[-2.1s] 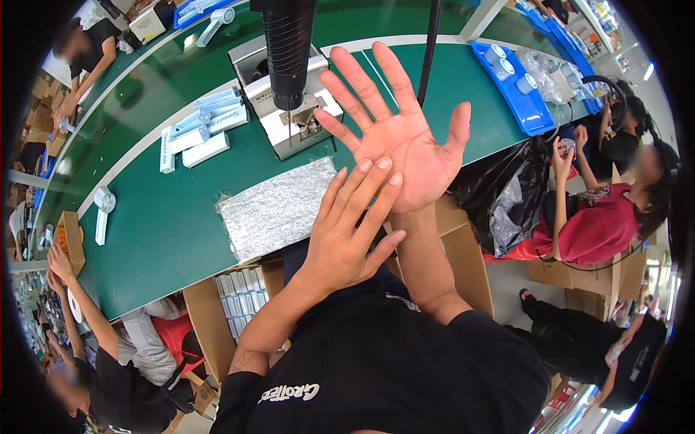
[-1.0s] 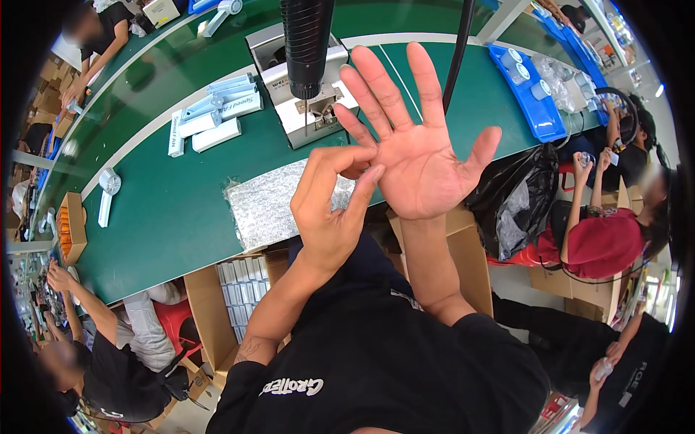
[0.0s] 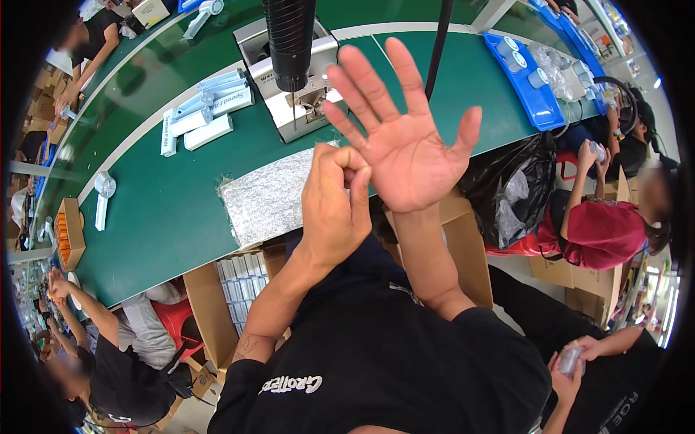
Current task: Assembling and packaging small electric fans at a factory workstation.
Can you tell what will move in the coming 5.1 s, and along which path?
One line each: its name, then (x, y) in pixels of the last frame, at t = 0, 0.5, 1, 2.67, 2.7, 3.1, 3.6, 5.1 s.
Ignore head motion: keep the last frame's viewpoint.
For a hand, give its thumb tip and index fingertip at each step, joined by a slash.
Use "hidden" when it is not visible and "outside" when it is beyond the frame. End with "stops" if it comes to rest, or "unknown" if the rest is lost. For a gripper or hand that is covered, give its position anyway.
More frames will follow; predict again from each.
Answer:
light blue round fan head: (516, 62) (516, 62) (516, 62) (516, 62) (516, 62) (518, 61) (433, 86) (318, 184)
light blue round fan head: (507, 47) (507, 47) (507, 47) (507, 47) (507, 47) (507, 48) (414, 72) (402, 116)
left hand: (363, 166)/(358, 162) (375, 154)/(368, 144) (402, 185)/(401, 182) (153, 241)/(161, 229) (153, 241)/(161, 229) (151, 239)/(159, 227) (146, 280)/(149, 261) (202, 148)/(188, 126)
right hand: (492, 106)/(389, 40) (508, 122)/(396, 42) (508, 157)/(438, 102) (512, 109)/(512, 110) (512, 107)/(513, 107) (499, 43)/(519, 45) (407, 85)/(419, 58) (319, 183)/(318, 174)

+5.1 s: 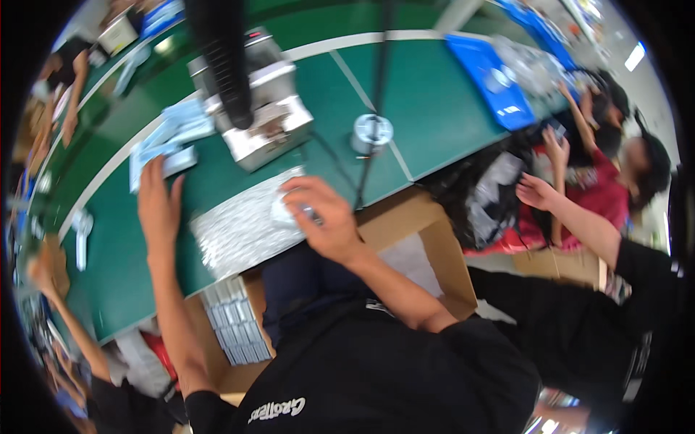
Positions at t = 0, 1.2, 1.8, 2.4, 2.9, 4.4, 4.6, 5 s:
black electric screwdriver: (223, 56) (223, 56) (223, 56) (223, 56) (223, 56) (173, 58) (175, 69) (190, 70)
light blue round fan head: (291, 210) (281, 211) (292, 209) (267, 203) (266, 205) (186, 238) stops
light blue Speed FAN handle: (177, 163) (230, 179) (300, 168) (287, 172) (288, 183) (165, 212) stops
left hand: (176, 176)/(161, 154) (248, 193)/(233, 161) (316, 214)/(275, 169) (292, 216)/(262, 176) (293, 223)/(268, 179) (197, 229)/(168, 224) stops
right hand: (293, 209)/(291, 199) (273, 199)/(274, 179) (292, 186)/(296, 163) (278, 189)/(275, 161) (281, 200)/(275, 172) (134, 53)/(157, 74) (123, 85)/(156, 97) (163, 74)/(180, 100)

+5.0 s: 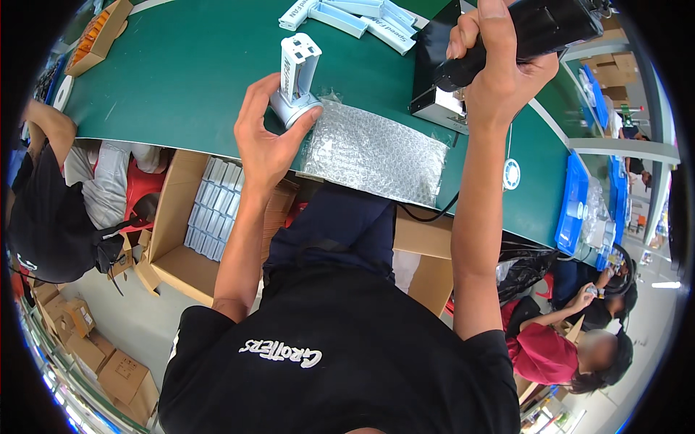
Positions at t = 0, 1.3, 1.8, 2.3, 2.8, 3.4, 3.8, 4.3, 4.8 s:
black electric screwdriver: (521, 33) (631, 114) (639, 141) (623, 112) (625, 139) (610, 119) (564, 86) (596, 131) (556, 91)
light blue round fan head: (294, 107) (296, 111) (295, 112) (294, 108) (307, 108) (384, 130) (385, 131) stops
light blue Speed FAN handle: (299, 66) (305, 74) (304, 76) (289, 71) (280, 68) (396, 100) (397, 102) (412, 105) (414, 105)
left hand: (317, 111)/(290, 80) (315, 115)/(293, 82) (313, 115)/(292, 80) (309, 111)/(287, 78) (317, 114)/(295, 78) (394, 145)/(386, 105) (395, 146)/(388, 105) (400, 145)/(397, 102) (402, 146)/(399, 102)

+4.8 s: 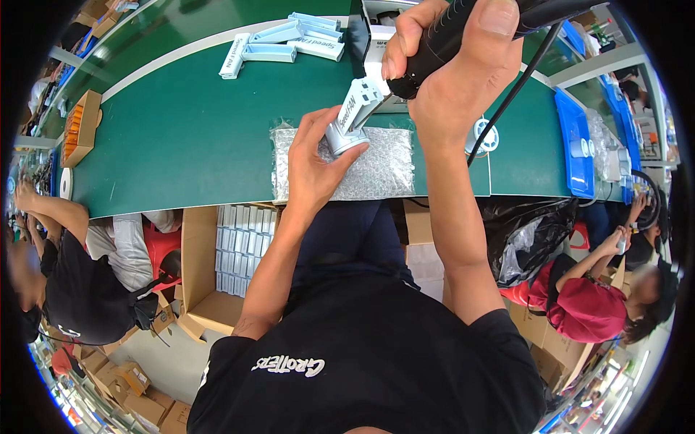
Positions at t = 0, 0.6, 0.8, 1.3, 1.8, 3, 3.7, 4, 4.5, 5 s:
black electric screwdriver: (467, 27) (530, 53) (500, 33) (518, 44) (503, 52) (527, 33) (538, 57) (504, 60) (491, 54) (493, 42)
light blue round fan head: (346, 139) (359, 137) (396, 147) (389, 136) stops
light blue Speed FAN handle: (359, 104) (362, 102) (410, 120) (398, 106) (399, 109) (393, 108) (397, 108) stops
left hand: (363, 147)/(344, 107) (358, 148)/(339, 109) (384, 162)/(374, 120) (386, 151)/(372, 109) stops
right hand: outside (605, 26)/outside outside (611, 58)/outside (589, 96)/outside unknown

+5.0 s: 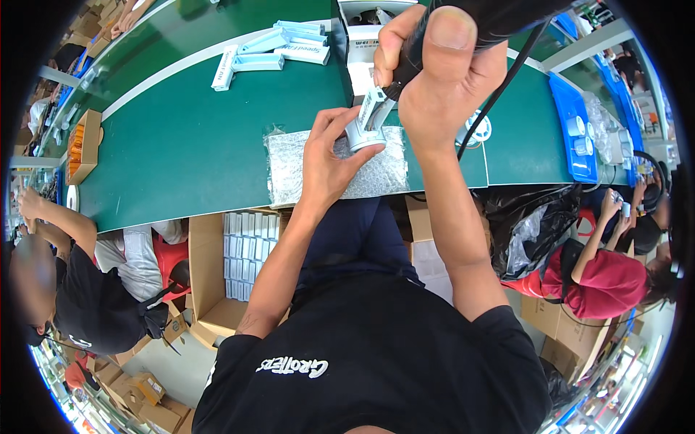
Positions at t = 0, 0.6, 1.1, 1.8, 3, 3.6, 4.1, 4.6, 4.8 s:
black electric screwdriver: (445, 30) (422, 14) stops
light blue round fan head: (365, 137) (160, 125) (145, 115) stops
light blue round fan head: (476, 129) (476, 129) (472, 130) (369, 154) (377, 161) (349, 156) (347, 151) (350, 135) (347, 142)
light blue Speed FAN handle: (374, 109) (132, 142) (143, 146) stops
light blue Speed FAN handle: (258, 62) (258, 62) (258, 62) (296, 99) (306, 112) (303, 118) (308, 107) (360, 112) (352, 121)
left hand: (380, 150)/(362, 111) (146, 129)/(155, 128) (263, 90)/(256, 70) (306, 109)/(295, 88) (333, 120)/(325, 108) (294, 99)/(311, 105) (338, 110)/(317, 98) (371, 144)/(346, 107) (365, 159)/(343, 115)
right hand: (450, 14)/outside (414, 125)/(435, 62) (467, 146)/(480, 114) (396, 145)/(360, 127) (394, 156)/(362, 124) (352, 160)/(352, 129) (333, 163)/(356, 129) (357, 128)/(365, 96) (359, 136)/(359, 100)

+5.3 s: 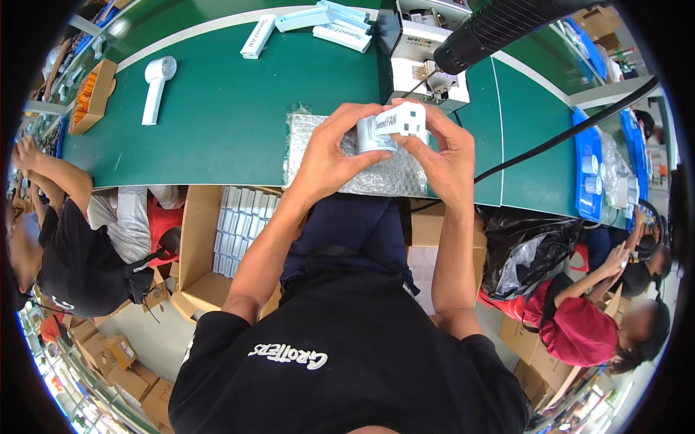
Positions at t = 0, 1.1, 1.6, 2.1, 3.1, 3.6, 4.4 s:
black electric screwdriver: (494, 27) (522, 33) (545, 45) (551, 67) (590, 74) (532, 38) (568, 76)
light blue Speed FAN handle: (399, 122) (385, 112) (394, 111) (389, 106) (390, 102) (381, 105) (391, 105)
right hand: (396, 139)/(396, 101) (592, 7)/outside (615, 70)/(557, 22) (595, 128)/(573, 54) (613, 79)/(612, 48) (613, 51)/(567, 1) (642, 131)/(539, 17)

